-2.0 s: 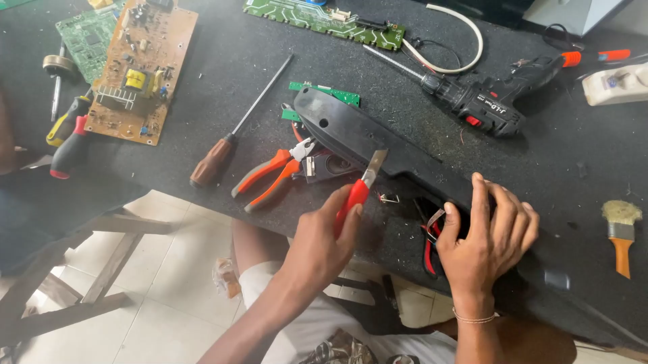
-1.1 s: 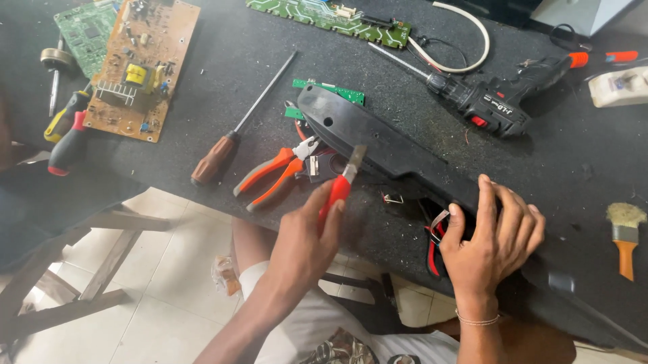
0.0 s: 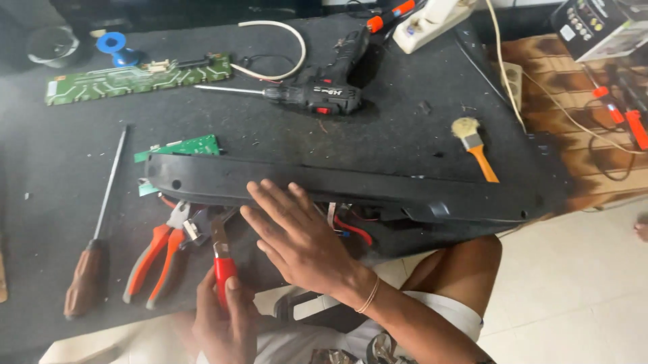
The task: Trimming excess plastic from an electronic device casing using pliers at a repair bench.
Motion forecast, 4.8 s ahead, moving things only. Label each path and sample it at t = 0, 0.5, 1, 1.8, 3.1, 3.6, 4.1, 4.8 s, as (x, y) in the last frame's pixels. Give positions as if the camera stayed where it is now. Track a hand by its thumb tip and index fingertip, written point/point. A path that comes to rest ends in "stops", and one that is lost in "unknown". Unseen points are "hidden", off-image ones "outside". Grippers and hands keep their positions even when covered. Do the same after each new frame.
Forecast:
red utility knife: (225, 269) (209, 275) (206, 321) (221, 280) (206, 256) (198, 273) (193, 298) (209, 291)
long black plastic casing: (344, 187) (344, 187) (344, 187) (344, 187) (300, 183) (302, 182) (298, 191) (296, 191)
left hand: (229, 280)/(222, 265) (214, 282)/(208, 270) (207, 331)/(207, 311) (221, 290)/(230, 283) (208, 263)/(221, 261) (202, 285)/(213, 280) (198, 313)/(202, 303) (213, 304)/(217, 296)
right hand: (259, 238)/(244, 210) (392, 206)/(443, 169) (222, 259)/(212, 210) (272, 228)/(243, 215) (308, 200)/(319, 163) (313, 194)/(327, 170) (320, 204)/(334, 175) (319, 207)/(334, 179)

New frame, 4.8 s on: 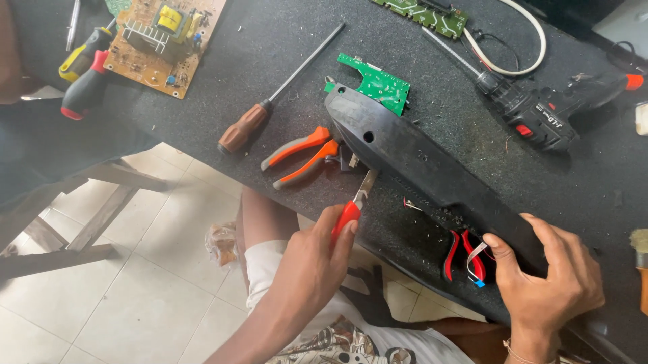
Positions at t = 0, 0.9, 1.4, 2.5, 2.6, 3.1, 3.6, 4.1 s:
red utility knife: (351, 212) (356, 217) (353, 213) (360, 221) (370, 227) (359, 218) (377, 234) (381, 239)
left hand: (352, 225)/(348, 221) (361, 231)/(353, 226) (358, 228)/(352, 218) (365, 236)/(356, 227) (374, 243)/(366, 233) (364, 233)/(357, 223) (383, 250)/(374, 240) (385, 254)/(378, 244)

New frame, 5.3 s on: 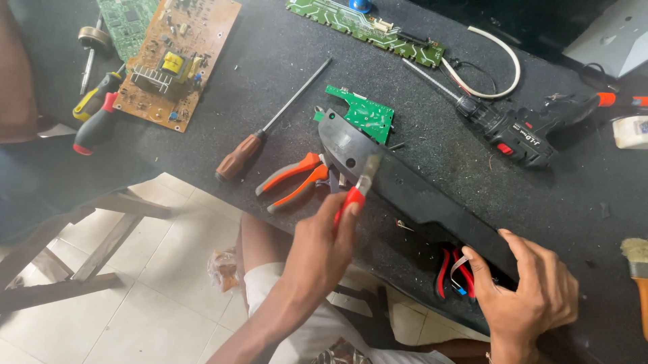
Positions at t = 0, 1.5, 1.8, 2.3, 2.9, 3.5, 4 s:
red utility knife: (354, 198) (353, 193) (361, 199) (357, 193) (367, 202) (370, 209) (351, 206)
left hand: (355, 206)/(356, 206) (354, 203)/(351, 208) (362, 210)/(361, 206) (358, 202)/(357, 205) (368, 213)/(368, 210) (370, 220)/(368, 220) (352, 217)/(352, 211)

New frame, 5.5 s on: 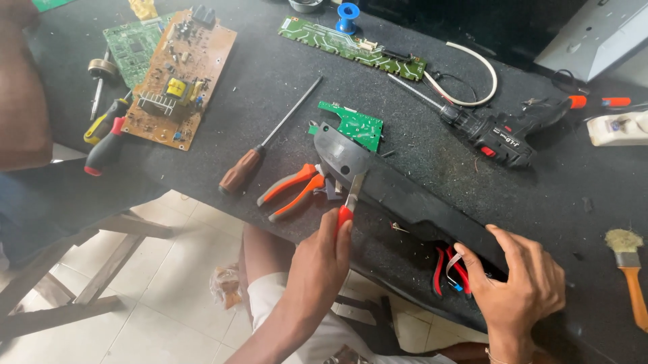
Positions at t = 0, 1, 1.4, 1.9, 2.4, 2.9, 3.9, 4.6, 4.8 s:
red utility knife: (345, 215) (359, 228) (342, 211) (359, 226) (344, 205) (342, 209) (349, 201) (352, 207) (363, 220)
left hand: (348, 226)/(343, 228) (358, 236)/(355, 233) (344, 222)/(341, 218) (359, 235)/(356, 239) (346, 215)/(345, 212) (343, 217)/(343, 219) (352, 213)/(349, 208) (355, 217)/(348, 219) (365, 232)/(360, 230)

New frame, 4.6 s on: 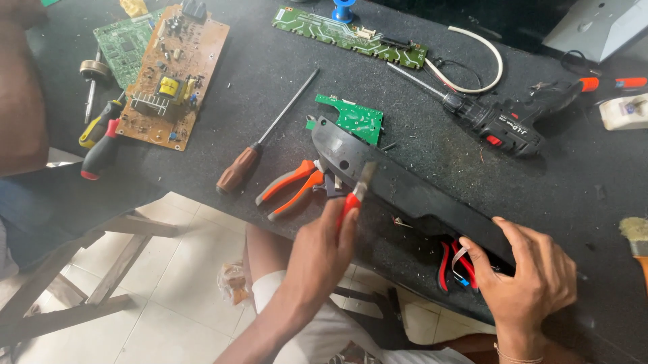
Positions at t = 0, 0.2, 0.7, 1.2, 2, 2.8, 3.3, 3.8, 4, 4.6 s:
red utility knife: (352, 203) (364, 216) (363, 214) (389, 244) (332, 208) (330, 209) (334, 212) (339, 219) stops
left hand: (355, 214)/(349, 216) (366, 229)/(361, 227) (365, 225)/(361, 227) (391, 254)/(384, 254) (332, 215)/(335, 211) (329, 215)/(335, 212) (333, 219)/(337, 219) (339, 227)/(340, 227) (340, 224)/(341, 223) (343, 230)/(342, 227)

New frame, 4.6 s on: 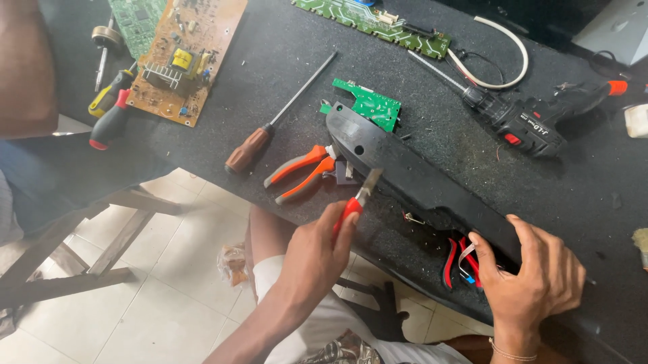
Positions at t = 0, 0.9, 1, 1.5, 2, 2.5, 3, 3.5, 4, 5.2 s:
red utility knife: (353, 207) (348, 206) (345, 204) (350, 206) (350, 200) (344, 190) (362, 199) (362, 194) (353, 180) (369, 208)
left hand: (353, 218)/(351, 214) (349, 215)/(349, 218) (346, 212)/(344, 222) (351, 215)/(351, 216) (350, 207)/(352, 209) (345, 195)/(347, 199) (362, 206)/(359, 216) (364, 203)/(363, 203) (354, 186)/(355, 191) (371, 214)/(372, 211)

